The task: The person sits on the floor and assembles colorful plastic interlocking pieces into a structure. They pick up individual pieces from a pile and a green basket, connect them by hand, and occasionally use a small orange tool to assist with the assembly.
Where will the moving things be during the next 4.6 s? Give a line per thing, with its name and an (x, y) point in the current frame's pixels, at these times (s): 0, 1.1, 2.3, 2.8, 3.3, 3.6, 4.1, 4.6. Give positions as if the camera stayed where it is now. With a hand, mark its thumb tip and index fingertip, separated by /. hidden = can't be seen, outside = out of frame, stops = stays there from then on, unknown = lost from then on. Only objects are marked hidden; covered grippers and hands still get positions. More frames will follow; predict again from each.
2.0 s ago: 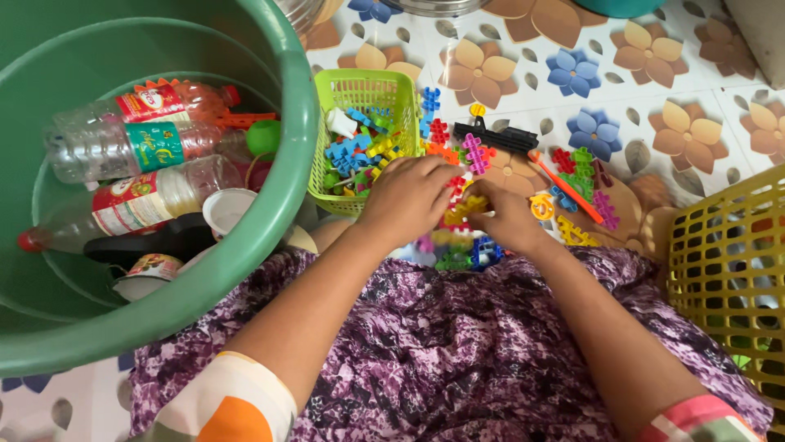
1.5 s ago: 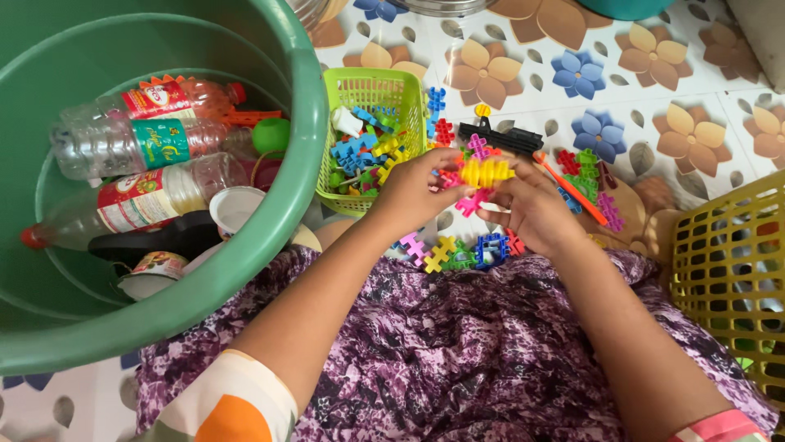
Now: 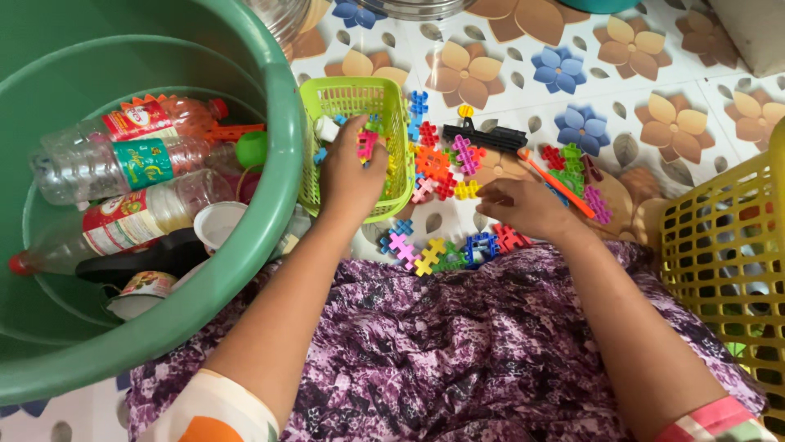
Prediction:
orange toothbrush: (557, 184) (558, 199) (610, 322) (587, 318) (446, 216) (453, 264) (511, 346) (512, 381)
black toy gun: (487, 138) (482, 155) (651, 300) (637, 188) (530, 158) (523, 204) (600, 295) (592, 299)
bunch of yellow and pink blocks: (368, 145) (352, 144) stops
left hand: (379, 144)/(361, 114) (398, 132)/(381, 105) (410, 207)/(392, 161) (405, 211)/(389, 167) (411, 212)/(392, 166) (424, 221)/(409, 176) (472, 374)/(478, 316) (501, 384)/(508, 356)
right hand: (483, 210)/(484, 197) (499, 178)/(505, 160) (649, 323)/(666, 298) (654, 224)/(641, 199) (540, 173)/(529, 167) (535, 219)/(524, 216) (620, 321)/(591, 299) (614, 324)/(588, 308)

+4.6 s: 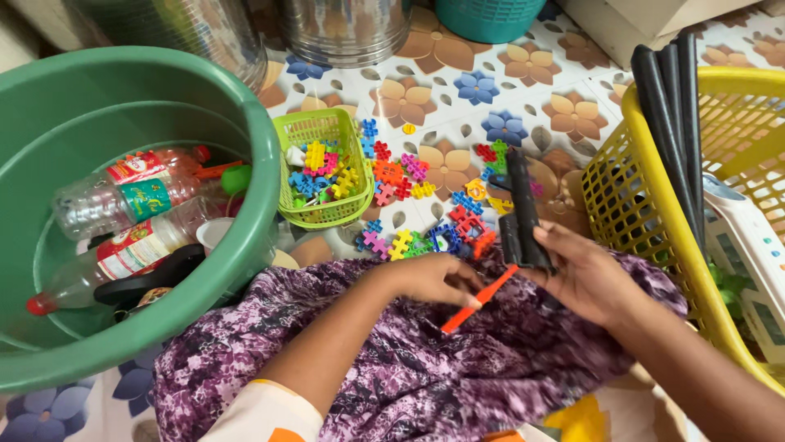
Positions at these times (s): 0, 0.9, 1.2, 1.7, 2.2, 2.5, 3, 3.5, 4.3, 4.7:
orange toothbrush: (480, 298) (372, 130) (372, 168) (376, 174) (396, 174) (397, 186) (409, 203) (466, 147) (463, 226) (464, 199)
black toy gun: (521, 211) (262, 200) (168, 197) stops
yellow interlocking blocks: (400, 244) (400, 244) (400, 244) (400, 244) (400, 244) (400, 244) (400, 244) (400, 244) (410, 223) (416, 212)
left hand: (474, 310)/(480, 294) (369, 169)/(367, 143) (370, 172)/(379, 171) (375, 181)/(384, 175) (393, 187)/(401, 181) (396, 196)/(403, 188) (408, 216)/(413, 208) (460, 159)/(466, 156) (407, 254)/(414, 226) (424, 214)/(415, 177)
right hand: (545, 231)/(526, 226) (293, 122)/(274, 123) (395, 109)/(383, 110) (446, 176)/(445, 167) (498, 202)/(496, 190) (548, 208)/(548, 198) (598, 256)/(604, 239) (484, 150)/(474, 137) (484, 239)/(469, 227) (475, 214)/(471, 203)

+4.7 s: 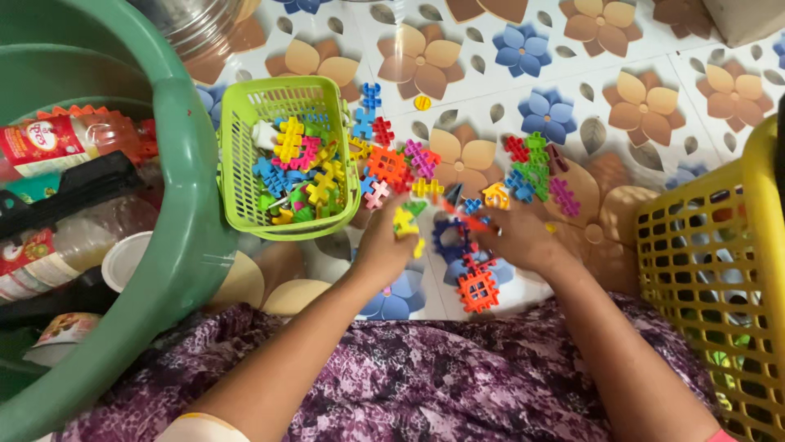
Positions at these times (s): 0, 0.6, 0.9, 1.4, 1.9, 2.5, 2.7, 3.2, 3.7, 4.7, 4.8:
orange toothbrush: (464, 217) (406, 178) (394, 200) (389, 210) (386, 218) (388, 228) (408, 198) (406, 194) (402, 193) (433, 186) (437, 190)
yellow interlocking blocks: (407, 227) (354, 184) (353, 184) (366, 193) (365, 191) (380, 197) (376, 206) (372, 202) (368, 203) (417, 150) (460, 93)
left hand: (413, 233)/(406, 191) (309, 142)/(362, 149) (289, 152)/(361, 150) (295, 162)/(378, 160) (301, 164)/(378, 158) (316, 174)/(388, 174) (322, 176)/(388, 175) (318, 172)/(376, 174) (322, 179)/(373, 173) (340, 174)/(397, 182) (347, 171)/(398, 182)
right hand: (474, 237)/(472, 221) (431, 224)/(425, 179) (425, 225)/(409, 199) (432, 241)/(414, 211) (421, 244)/(410, 217) (424, 249)/(415, 227) (437, 220)/(429, 199) (434, 222)/(428, 203) (428, 216)/(422, 194) (454, 211)/(453, 188) (458, 213)/(457, 189)

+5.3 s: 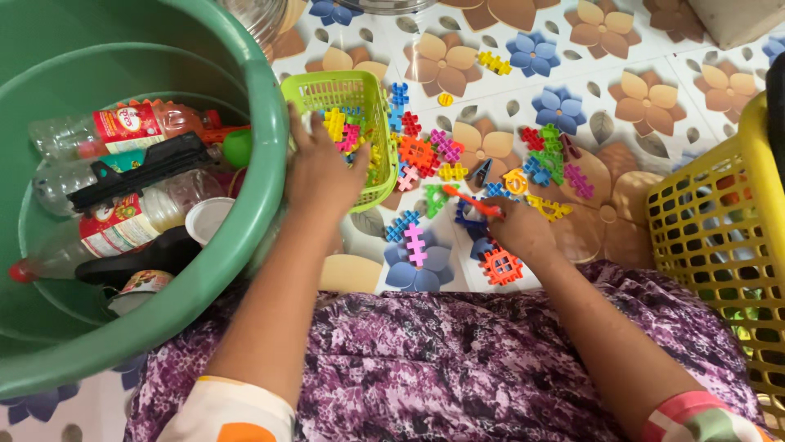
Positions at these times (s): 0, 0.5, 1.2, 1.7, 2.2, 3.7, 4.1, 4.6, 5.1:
small lime green basket: (341, 138) (358, 128) (385, 159) (444, 113) (426, 96) (353, 117) stops
orange toothbrush: (473, 201) (425, 256) (472, 210) (495, 209) (493, 197) (521, 147) (450, 52) (456, 196) (492, 161)
left hand: (364, 146)/(310, 114) (324, 155)/(307, 121) (367, 158)/(351, 134) (433, 190)/(454, 171) (424, 172)/(438, 155) (347, 140)/(307, 103) (394, 138)/(393, 117) (415, 230)/(434, 199) (438, 179)/(438, 148)
right hand: (493, 218)/(488, 201) (452, 267)/(436, 250) (483, 231)/(488, 216) (502, 224)/(503, 206) (511, 226)/(509, 205) (514, 181)/(525, 166) (421, 100)/(440, 66) (457, 228)/(464, 203) (487, 197)/(500, 188)

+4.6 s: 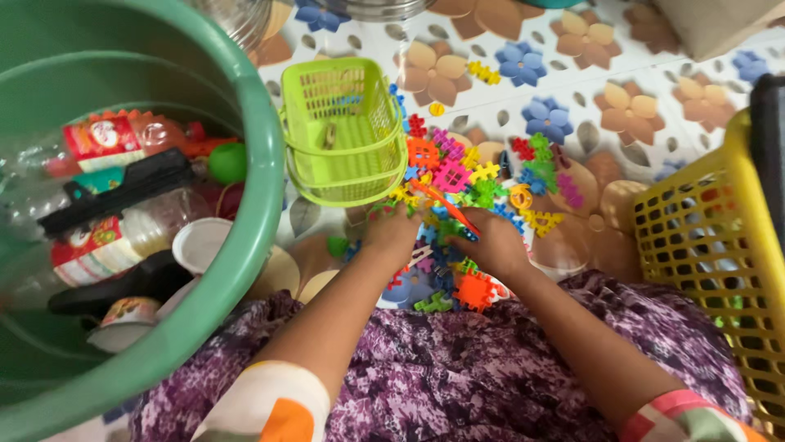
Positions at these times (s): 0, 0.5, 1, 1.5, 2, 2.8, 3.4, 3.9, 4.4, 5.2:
orange toothbrush: (446, 207) (483, 173) (488, 131) (502, 125) (510, 126) (511, 129) (460, 154) (473, 158) (467, 156) (464, 150)
green and pink disc: hidden (419, 183) (357, 163) stops
green and pink disc: (396, 232) (396, 232) (396, 232) (396, 232) (402, 227) (410, 218) (418, 190) (385, 144) (345, 131) (345, 131)
green ribbed plastic piece: (460, 238) (460, 238) (461, 175) (421, 156) (365, 130) stops
small green plastic cap: (337, 246) (337, 246) (337, 246) (337, 246) (337, 246) (337, 246) (337, 246) (337, 246) (355, 236) (385, 218)
left hand: (404, 241)/(423, 210) (430, 192)/(430, 161) (414, 164)/(397, 108) (363, 124)/(349, 80) (392, 232)/(387, 207) (422, 221)/(418, 210) (422, 185)/(427, 170) (394, 143)/(389, 120) (392, 208)/(379, 205) (388, 232)/(369, 215)
right hand: (448, 241)/(455, 214) (478, 210)/(491, 200) (476, 171)/(478, 183) (478, 160)/(473, 171) (488, 164)/(485, 165) (492, 168)/(486, 166) (454, 198)/(446, 193) (467, 197)/(465, 200) (458, 199)/(458, 192) (465, 190)/(458, 186)

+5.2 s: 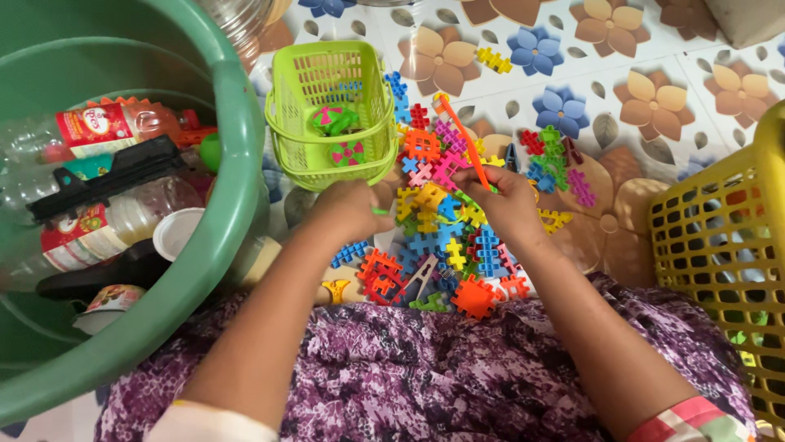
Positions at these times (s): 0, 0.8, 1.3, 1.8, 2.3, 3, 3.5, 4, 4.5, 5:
small lime green basket: (332, 114) (332, 114) (332, 114) (332, 114) (332, 114) (340, 130) (342, 145) (335, 136) stops
orange toothbrush: (466, 142) (441, 225) (420, 251) (463, 165) (505, 137) (501, 156) (507, 152) (520, 102) (424, 126) (581, 115)
white clothespin: (420, 279) (420, 279) (420, 260) (436, 183) (365, 116) hidden hidden hidden hidden hidden
small green plastic cap: (380, 212) (354, 127) hidden hidden hidden hidden hidden hidden hidden hidden
dark clothespin: (510, 157) (510, 157) (510, 157) (510, 157) (510, 157) (510, 157) (514, 156) (495, 110) hidden hidden
left hand: (386, 226)/(367, 208) (369, 129)/(371, 114) (396, 149)/(398, 138) (441, 199)/(409, 127) (380, 137)/(356, 109) (384, 165)/(381, 145) (401, 182)/(375, 183) (398, 174)/(380, 150) (389, 143)/(341, 65) (394, 145)/(359, 77)
right hand: (466, 185)/(460, 180) (473, 241)/(464, 247) (444, 268)/(440, 249) (463, 209)/(465, 197) (493, 179)/(490, 169) (507, 187)/(508, 163) (514, 183)/(514, 170) (511, 152)/(500, 132) (437, 185)/(425, 138) (562, 150)/(556, 146)

